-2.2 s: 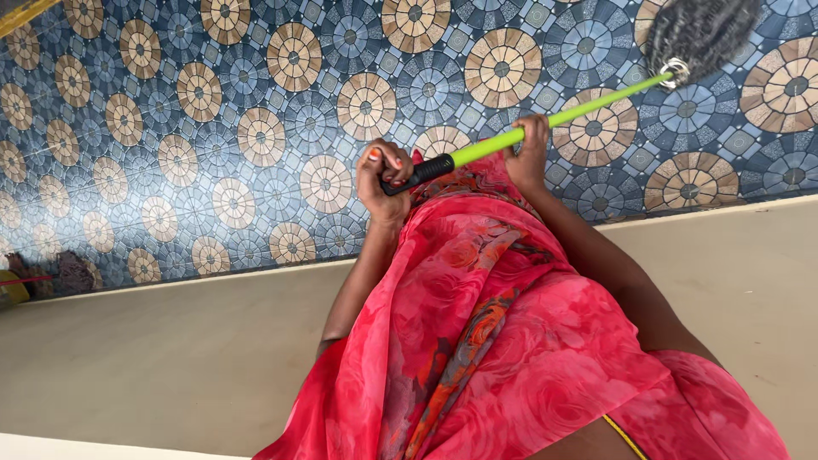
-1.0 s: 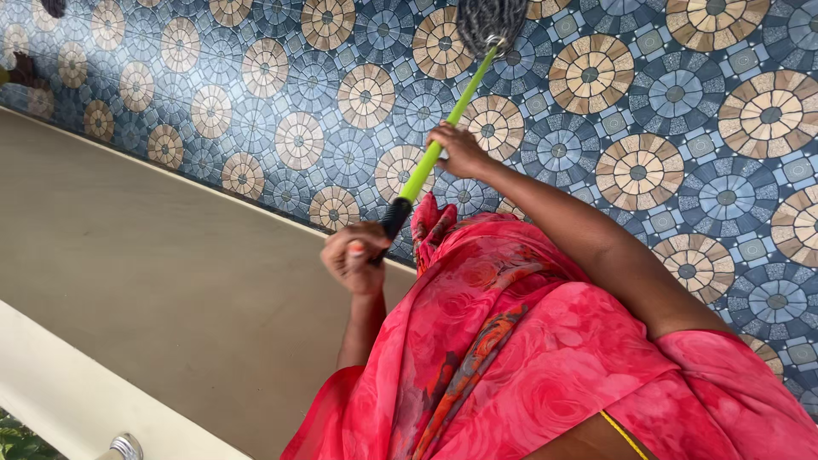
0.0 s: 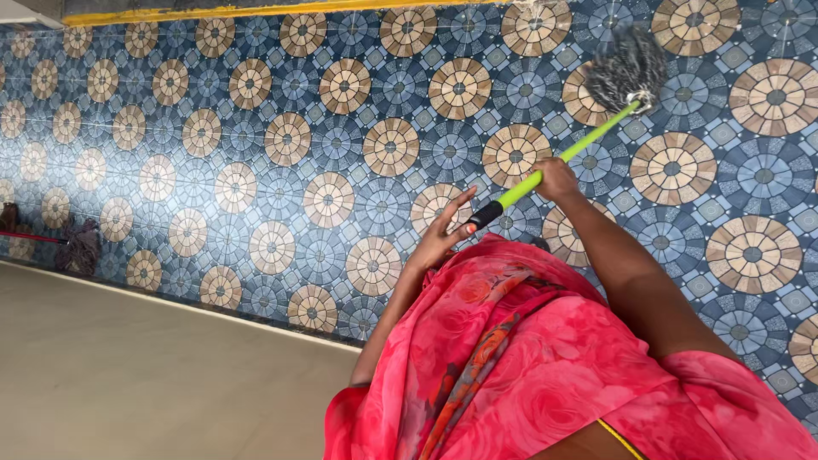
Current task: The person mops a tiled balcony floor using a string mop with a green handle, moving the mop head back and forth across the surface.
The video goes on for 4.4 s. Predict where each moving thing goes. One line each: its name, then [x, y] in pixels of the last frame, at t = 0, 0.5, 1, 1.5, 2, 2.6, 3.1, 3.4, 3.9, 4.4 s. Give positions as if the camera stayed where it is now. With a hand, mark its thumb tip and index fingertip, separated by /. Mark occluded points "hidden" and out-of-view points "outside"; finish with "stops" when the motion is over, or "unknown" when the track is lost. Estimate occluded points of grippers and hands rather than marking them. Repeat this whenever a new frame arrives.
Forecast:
green-handled string mop: [582, 144] [647, 234] [537, 198] [357, 249] [321, 336] [565, 325] [620, 399] [614, 321] [417, 210] [332, 257]
left hand: [475, 233]/[473, 190] [521, 245]/[532, 250] [463, 270]/[459, 289] [270, 357]/[309, 356] outside/[182, 446] [420, 317]/[442, 326] [496, 359]/[513, 381] [482, 359]/[499, 376] [294, 330]/[322, 330] [135, 375]/[163, 367]
right hand: [524, 179]/[529, 175] [578, 219]/[591, 211] [504, 216]/[510, 200] [379, 266]/[367, 247] [361, 326]/[346, 310] [532, 329]/[533, 305] [579, 345]/[582, 345] [567, 303]/[569, 304] [403, 241]/[399, 235] [326, 277]/[316, 261]

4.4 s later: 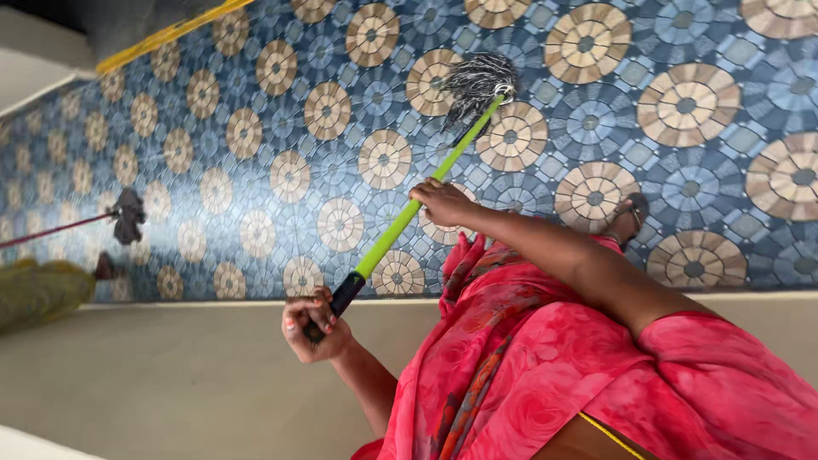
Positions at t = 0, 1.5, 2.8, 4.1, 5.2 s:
green-handled string mop: [440, 172] [671, 158] [488, 229] [690, 28] [798, 242]
left hand: [287, 322]/[311, 310] [463, 188]/[487, 211] [568, 237]/[565, 213] [583, 201]/[561, 163] [680, 191]/[663, 228]
right hand: [427, 212]/[413, 197] [577, 204]/[583, 173] [651, 308]/[645, 290] [593, 125]/[621, 125] [692, 216]/[724, 173]

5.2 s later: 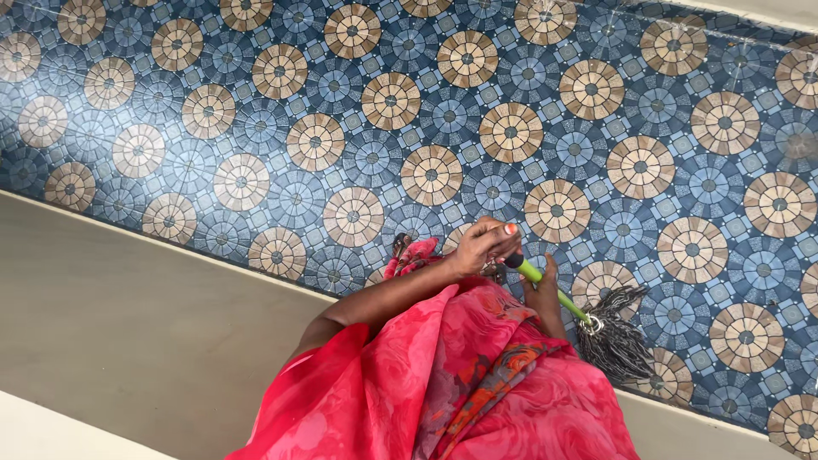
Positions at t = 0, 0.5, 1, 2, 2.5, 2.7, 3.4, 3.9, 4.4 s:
green-handled string mop: [567, 303] [452, 155] [291, 147] [471, 176] [534, 181] [552, 213] [520, 200] [395, 184] [449, 175]
left hand: [508, 226]/[491, 253] [348, 204]/[362, 236] [269, 205]/[288, 216] [472, 179]/[467, 176] [569, 264]/[567, 236] [554, 308]/[567, 290] [498, 300]/[503, 290] [437, 259]/[444, 245] [370, 239]/[404, 223]
right hand: [520, 273]/[549, 249] [423, 197]/[420, 157] [310, 198]/[301, 180] [446, 174]/[455, 170] [500, 204]/[501, 194] [515, 236]/[517, 226] [493, 220]/[496, 213] [390, 216]/[388, 207] [414, 188]/[421, 186]

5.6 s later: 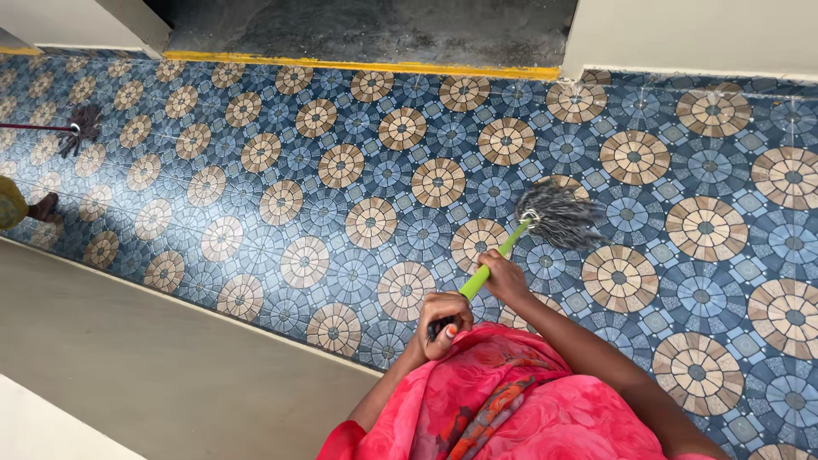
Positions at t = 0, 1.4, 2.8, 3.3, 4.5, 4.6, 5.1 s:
green-handled string mop: [509, 244] [640, 260] [385, 234] [394, 273] [572, 269] [547, 264] [480, 233]
left hand: [457, 329]/[463, 328] [566, 298]/[577, 312] [404, 292]/[411, 291] [348, 334]/[357, 333] [517, 306]/[510, 313] [513, 313]/[506, 312] [558, 301]/[550, 288]
right hand: [478, 272]/[482, 267] [589, 277]/[598, 260] [393, 279]/[384, 259] [391, 299]/[383, 282] [530, 284]/[550, 267] [517, 289]/[536, 266] [495, 271]/[488, 241]

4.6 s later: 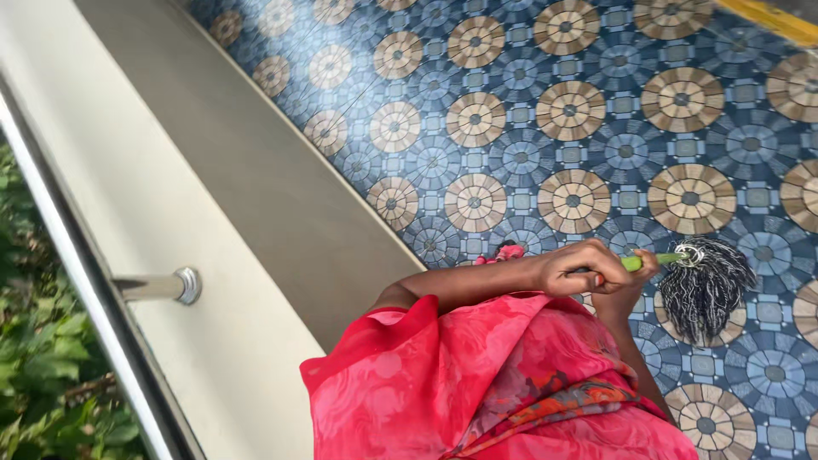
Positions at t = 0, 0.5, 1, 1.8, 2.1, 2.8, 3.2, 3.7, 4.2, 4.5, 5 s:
green-handled string mop: [658, 259] [603, 189] [582, 303] outside outside outside outside outside outside outside outside
left hand: [600, 287]/[589, 282] [652, 302]/[653, 286] [704, 438]/[660, 416] outside outside outside outside outside outside unknown
right hand: [596, 264]/[633, 253] [583, 234]/[598, 202] [555, 331]/[535, 296] [773, 228]/[773, 198] outside outside outside outside outside outside outside

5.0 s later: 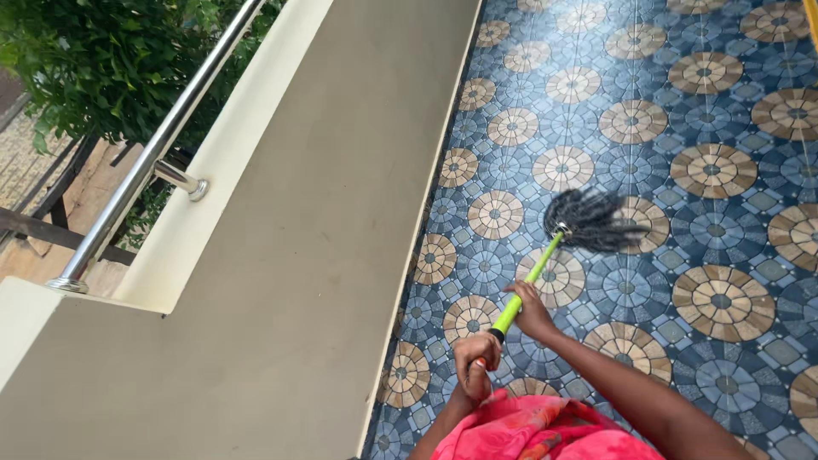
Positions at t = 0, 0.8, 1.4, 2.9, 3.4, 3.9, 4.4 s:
green-handled string mop: [539, 266] [493, 306] [707, 359] [451, 394] [675, 404] [550, 437] [389, 453]
left hand: [481, 358]/[486, 369] [373, 378]/[383, 387] [560, 373]/[557, 382] outside [521, 437]/[516, 439] outside outside
right hand: [511, 310]/[506, 289] [463, 333]/[465, 323] [633, 353]/[640, 343] [438, 396]/[441, 388] [610, 402]/[614, 389] [501, 430]/[501, 423] outside/[379, 456]

